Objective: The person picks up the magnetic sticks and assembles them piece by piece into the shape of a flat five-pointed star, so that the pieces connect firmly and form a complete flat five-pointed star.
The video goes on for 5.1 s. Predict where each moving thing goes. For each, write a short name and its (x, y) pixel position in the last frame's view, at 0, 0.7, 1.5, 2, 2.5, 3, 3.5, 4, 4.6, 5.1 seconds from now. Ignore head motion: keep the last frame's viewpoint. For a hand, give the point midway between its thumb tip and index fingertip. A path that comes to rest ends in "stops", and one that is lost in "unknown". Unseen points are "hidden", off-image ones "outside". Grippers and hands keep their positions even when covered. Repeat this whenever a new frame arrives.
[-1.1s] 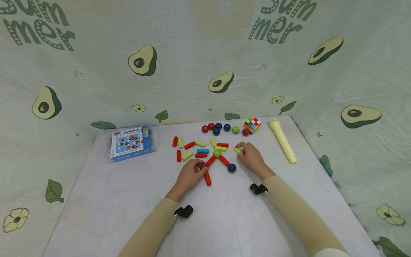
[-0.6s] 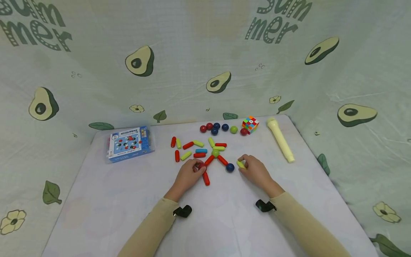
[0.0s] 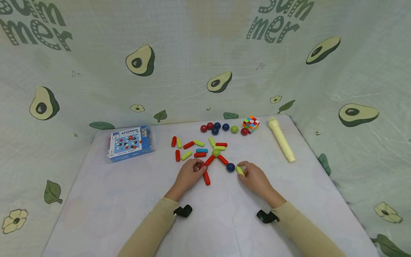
yellow-green magnetic stick: (240, 171) (231, 176) (231, 179) (229, 178) (228, 176) (227, 176) (226, 172) stops
right hand: (240, 173) (234, 178) (231, 168) (231, 167) (231, 165) (231, 166) (230, 163) (230, 161) (239, 135) (235, 130)

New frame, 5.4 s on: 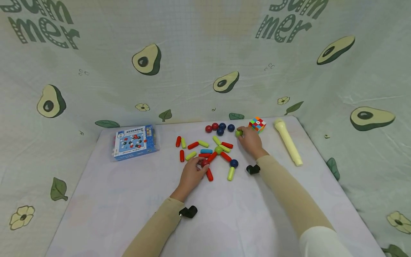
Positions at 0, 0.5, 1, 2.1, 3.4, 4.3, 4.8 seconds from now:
green magnetic ball: (239, 133) (241, 146) (243, 157) (221, 180) (214, 184) stops
right hand: (240, 134) (242, 147) (244, 158) (220, 183) (222, 180) (235, 164) (235, 163)

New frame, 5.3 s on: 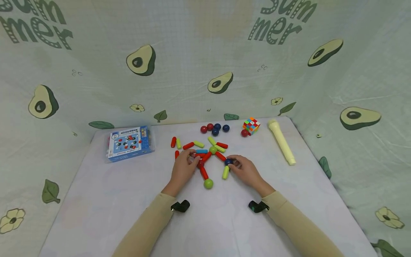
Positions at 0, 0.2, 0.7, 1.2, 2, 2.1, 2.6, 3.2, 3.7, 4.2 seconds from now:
red magnetic ball: (204, 129) (204, 129) (204, 129) (204, 129) (204, 128) (204, 128) (202, 128) (205, 135) (212, 149) (218, 167)
left hand: (199, 156) (197, 147) (201, 134) (202, 128) (205, 128) (205, 128) (202, 128) (206, 135) (213, 149) (221, 169)

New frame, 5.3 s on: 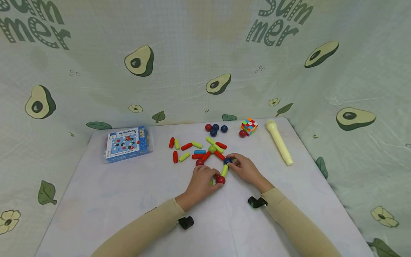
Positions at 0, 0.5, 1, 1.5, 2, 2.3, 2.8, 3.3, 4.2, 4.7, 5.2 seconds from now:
left hand: (223, 183) (221, 184) (214, 184) (212, 185) (209, 183) (208, 181) (208, 180) (179, 157) (172, 160) (175, 156) (176, 154)
right hand: (228, 162) (229, 160) (228, 169) (220, 186) (223, 184) (225, 183) (225, 182) (225, 180) (226, 177) stops

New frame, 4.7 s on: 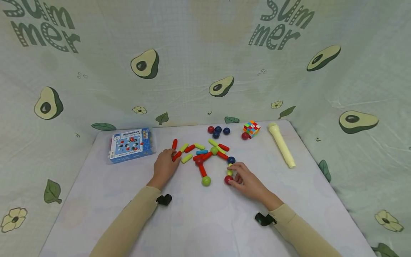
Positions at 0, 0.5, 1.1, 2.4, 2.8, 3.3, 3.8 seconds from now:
red magnetic stick: (177, 155) (176, 156) (181, 155) (219, 179) stops
left hand: (178, 157) (179, 155) (183, 157) (221, 182) (222, 184) (212, 185) (212, 185)

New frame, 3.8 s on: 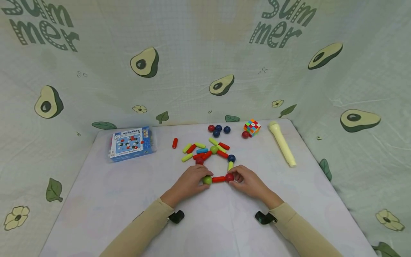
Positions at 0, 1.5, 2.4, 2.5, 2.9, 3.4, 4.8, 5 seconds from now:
magnetic stick and ball frame: (216, 166) (215, 173) (215, 173) (215, 173) (215, 175) (214, 175) (209, 174) (208, 174)
yellow-green magnetic stick: (231, 167) (229, 177) (230, 178) (230, 177) (229, 180) (228, 179) (221, 181) (221, 180)
green magnetic ball: (207, 180) (204, 189) (205, 190) (205, 190) (203, 190) (203, 190) hidden hidden
red magnetic ball: (229, 178) (228, 189) (229, 189) (229, 189) (226, 191) (227, 191) (217, 191) (216, 190)
red magnetic stick: (218, 179) (217, 189) (217, 189) (217, 189) (215, 190) (215, 190) (210, 190) (209, 189)
left hand: (212, 184) (201, 168) (201, 169) (201, 169) (201, 169) (201, 167) (220, 193) (219, 193)
right hand: (230, 180) (233, 168) (232, 168) (233, 168) (232, 170) (231, 170) (227, 156) (224, 153)

